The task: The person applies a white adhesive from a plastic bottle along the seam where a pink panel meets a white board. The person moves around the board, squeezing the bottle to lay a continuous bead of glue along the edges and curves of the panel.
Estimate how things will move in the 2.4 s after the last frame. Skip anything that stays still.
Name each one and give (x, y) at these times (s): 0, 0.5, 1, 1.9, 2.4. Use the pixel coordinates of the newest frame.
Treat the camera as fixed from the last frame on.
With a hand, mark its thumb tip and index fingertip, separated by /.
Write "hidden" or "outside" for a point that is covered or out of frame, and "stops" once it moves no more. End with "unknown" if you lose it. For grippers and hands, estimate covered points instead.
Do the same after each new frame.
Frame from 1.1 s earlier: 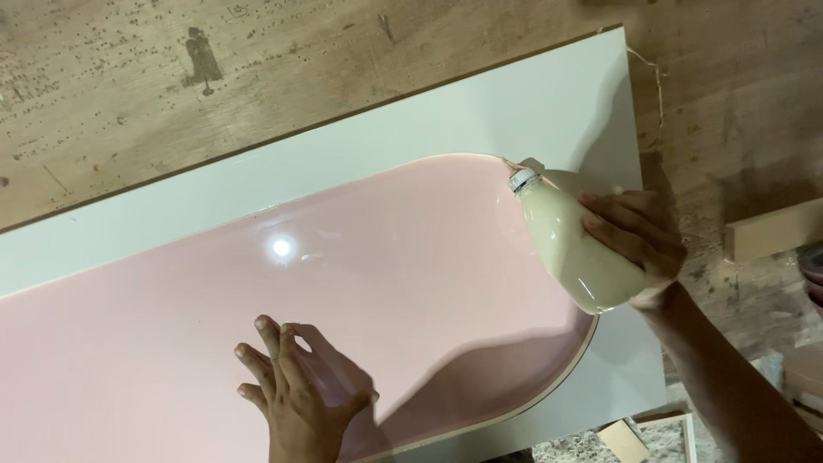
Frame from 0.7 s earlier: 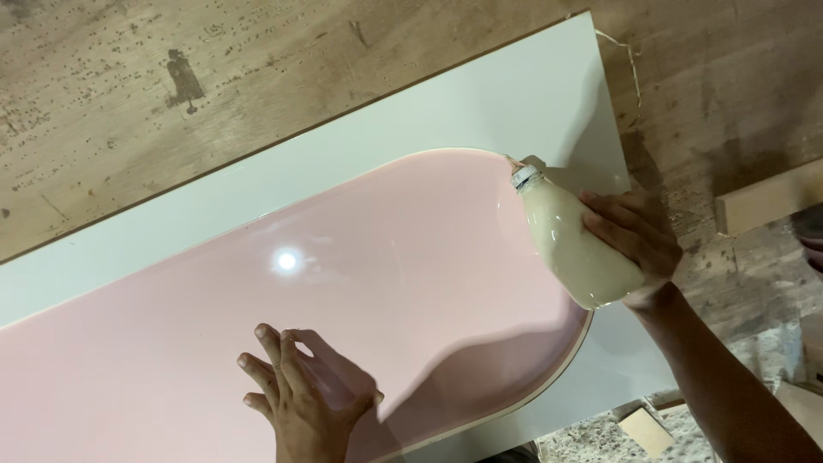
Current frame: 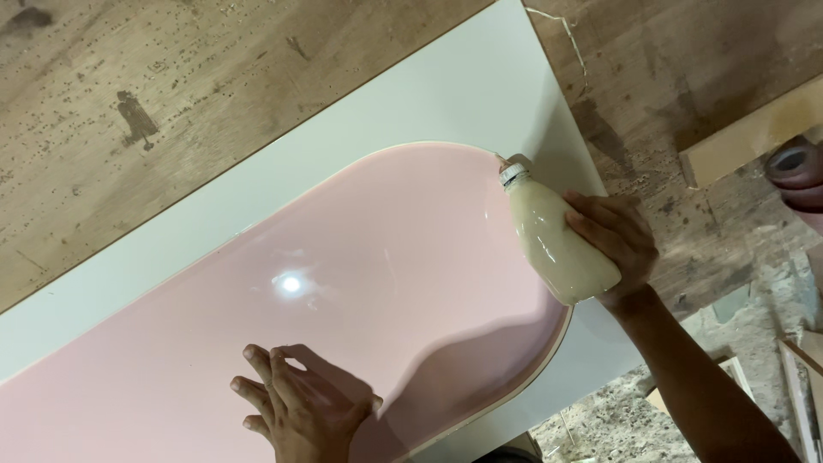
plastic bottle of white glue: (558, 237) (574, 252) (583, 274) (761, 340) outside
left hand: (332, 391)/(271, 355) (358, 400)/(270, 354) (372, 400)/(266, 351) (375, 397)/(271, 344) (298, 348)/(253, 328)
right hand: (570, 231)/(570, 216) (578, 243)/(588, 235) (579, 263)/(603, 256) (787, 384)/(704, 300) outside

